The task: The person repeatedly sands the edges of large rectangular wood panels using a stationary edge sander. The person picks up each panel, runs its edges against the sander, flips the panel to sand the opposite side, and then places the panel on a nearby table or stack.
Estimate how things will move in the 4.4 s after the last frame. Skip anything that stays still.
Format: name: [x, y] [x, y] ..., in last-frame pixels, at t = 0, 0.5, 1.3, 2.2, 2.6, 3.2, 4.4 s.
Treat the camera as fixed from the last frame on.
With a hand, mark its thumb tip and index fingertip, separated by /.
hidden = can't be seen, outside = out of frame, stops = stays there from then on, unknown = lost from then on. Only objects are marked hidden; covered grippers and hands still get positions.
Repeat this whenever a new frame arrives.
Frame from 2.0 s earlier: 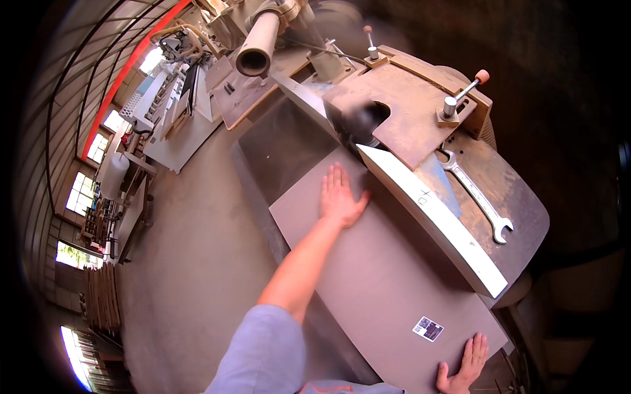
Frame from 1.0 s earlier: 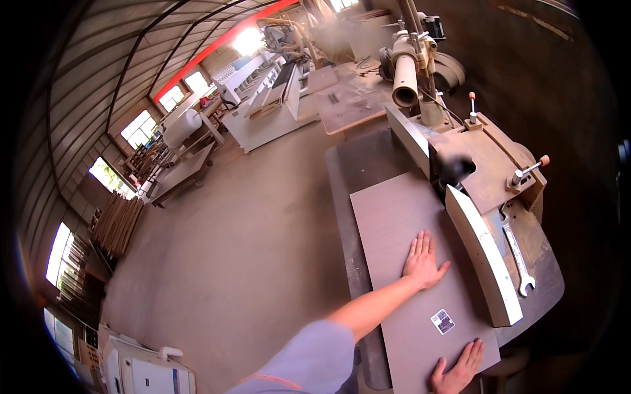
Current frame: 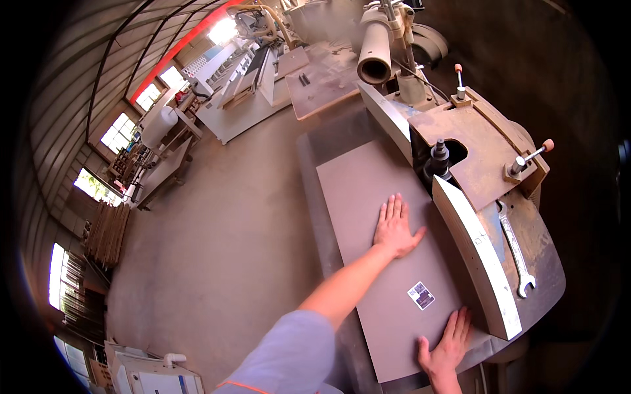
gray-brown wood panel with label: [391, 246] [376, 216] [374, 204] [360, 174] [359, 161] [357, 154] [345, 141]
right hand: [422, 342]/[457, 314] [412, 308]/[445, 280] [408, 274]/[434, 249] [391, 227]/[413, 204] [385, 210]/[406, 188] [379, 195]/[399, 175] [369, 176]/[387, 157]

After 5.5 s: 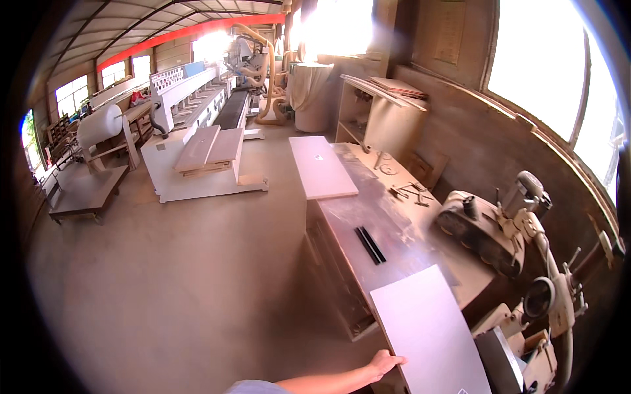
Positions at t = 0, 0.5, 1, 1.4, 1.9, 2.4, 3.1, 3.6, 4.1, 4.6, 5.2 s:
gray-brown wood panel with label: [434, 345] [349, 225] [321, 186] [325, 177] [323, 166] stops
gray-brown wood panel with label: [197, 148] [197, 148] [197, 148] [197, 148] [197, 148] [198, 152] [200, 171] [199, 149] [207, 134] [161, 237] hidden
left hand: [407, 358]/[405, 357] [315, 221]/[313, 221] [296, 180]/[295, 182] [302, 172]/[301, 176] [223, 192]/[218, 196] [184, 191]/[176, 190] [187, 203]/[187, 213] [174, 181]/[174, 187] [152, 179]/[157, 183] [135, 225]/[146, 234] [128, 380]/[142, 385]
right hand: outside [404, 322]/[403, 319] [357, 245]/[358, 248] [353, 240]/[355, 246] [321, 172]/[329, 174] [219, 187]/[222, 187] [218, 193]/[218, 198] [209, 185]/[210, 188] [164, 189]/[173, 191] [111, 283]/[122, 292] unknown

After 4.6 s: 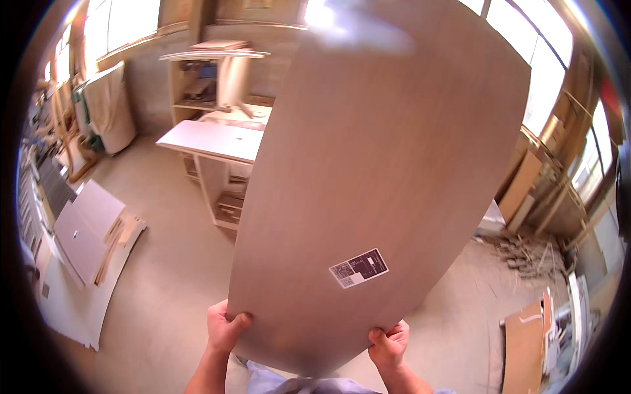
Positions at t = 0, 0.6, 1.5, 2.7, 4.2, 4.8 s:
gray-brown wood panel with label: [367, 197] [550, 283] [555, 244] [499, 221] [472, 215] [465, 216]
left hand: [248, 316]/[252, 308] [455, 313]/[448, 306] [508, 249]/[501, 248] [478, 231]/[473, 234] [467, 247]/[470, 255] [466, 207]/[458, 202]
right hand: [376, 333]/[376, 321] [519, 343]/[517, 335] [539, 283]/[539, 283] [512, 224]/[508, 226] [471, 201]/[466, 191] [471, 200]/[465, 190]

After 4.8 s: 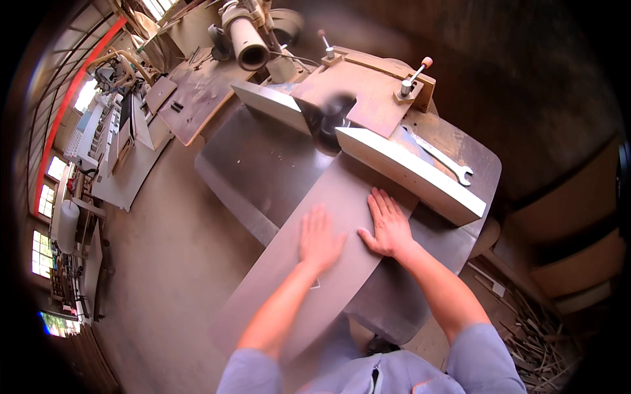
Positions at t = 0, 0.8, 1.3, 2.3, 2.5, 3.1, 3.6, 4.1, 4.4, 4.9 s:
gray-brown wood panel with label: [315, 251] [310, 258] [304, 253] [286, 240] [284, 240] [279, 235] [274, 232] [265, 225] [261, 222] [254, 215]
left hand: [344, 236]/[326, 212] [358, 201]/[339, 177] [353, 197]/[333, 173] [332, 185]/[315, 163] [330, 183]/[313, 161] unknown
right hand: [363, 230]/[374, 196] [360, 225]/[370, 191] [353, 220]/[363, 187] [334, 207]/[343, 175] [331, 204]/[340, 173] [325, 199]/[333, 169] [317, 193]/[325, 162] [305, 183]/[314, 155] unknown

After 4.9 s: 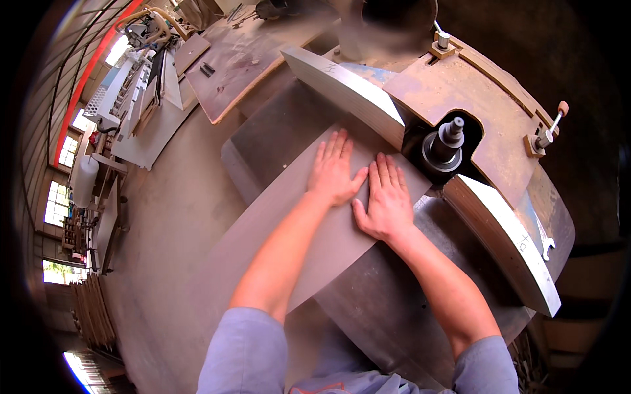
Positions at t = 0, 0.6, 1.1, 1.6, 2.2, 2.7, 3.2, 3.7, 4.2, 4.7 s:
gray-brown wood panel with label: [294, 225] [280, 206] [269, 231] [217, 216] [142, 85] [166, 57] [186, 56] [181, 51] stops
left hand: [363, 170]/[346, 137] [344, 151]/[327, 121] [244, 206]/[244, 213] [200, 219]/[201, 232] [117, 144]/[127, 153] [151, 75]/[158, 83] [184, 71]/[193, 76] [174, 116]/[175, 122] [174, 165]/[176, 170] [137, 166]/[140, 167]
right hand: [360, 201]/[378, 163] [338, 175]/[353, 141] [358, 173]/[366, 145] [301, 269]/[305, 263] [201, 167]/[210, 156] [200, 88]/[205, 87] [210, 66]/[217, 67] [232, 41]/[229, 51] [162, 88]/[163, 90] [151, 124]/[154, 126]

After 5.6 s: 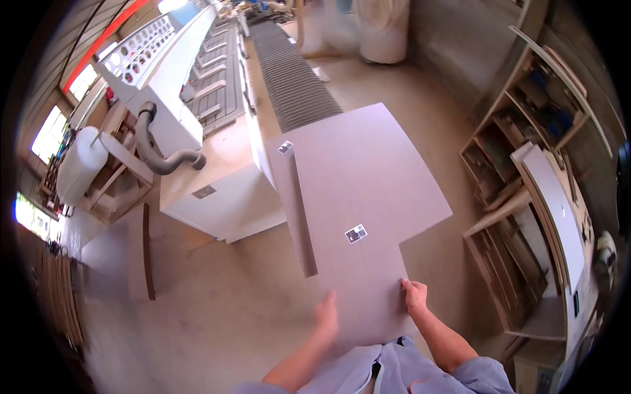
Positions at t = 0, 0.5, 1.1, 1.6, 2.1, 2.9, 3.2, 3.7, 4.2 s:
gray-brown wood panel with label: [350, 229] [462, 272] hidden hidden hidden hidden hidden hidden hidden
left hand: [333, 293]/[334, 302] [358, 376]/[353, 374] unknown
right hand: [405, 283]/[404, 294] [458, 364]/[450, 370] unknown

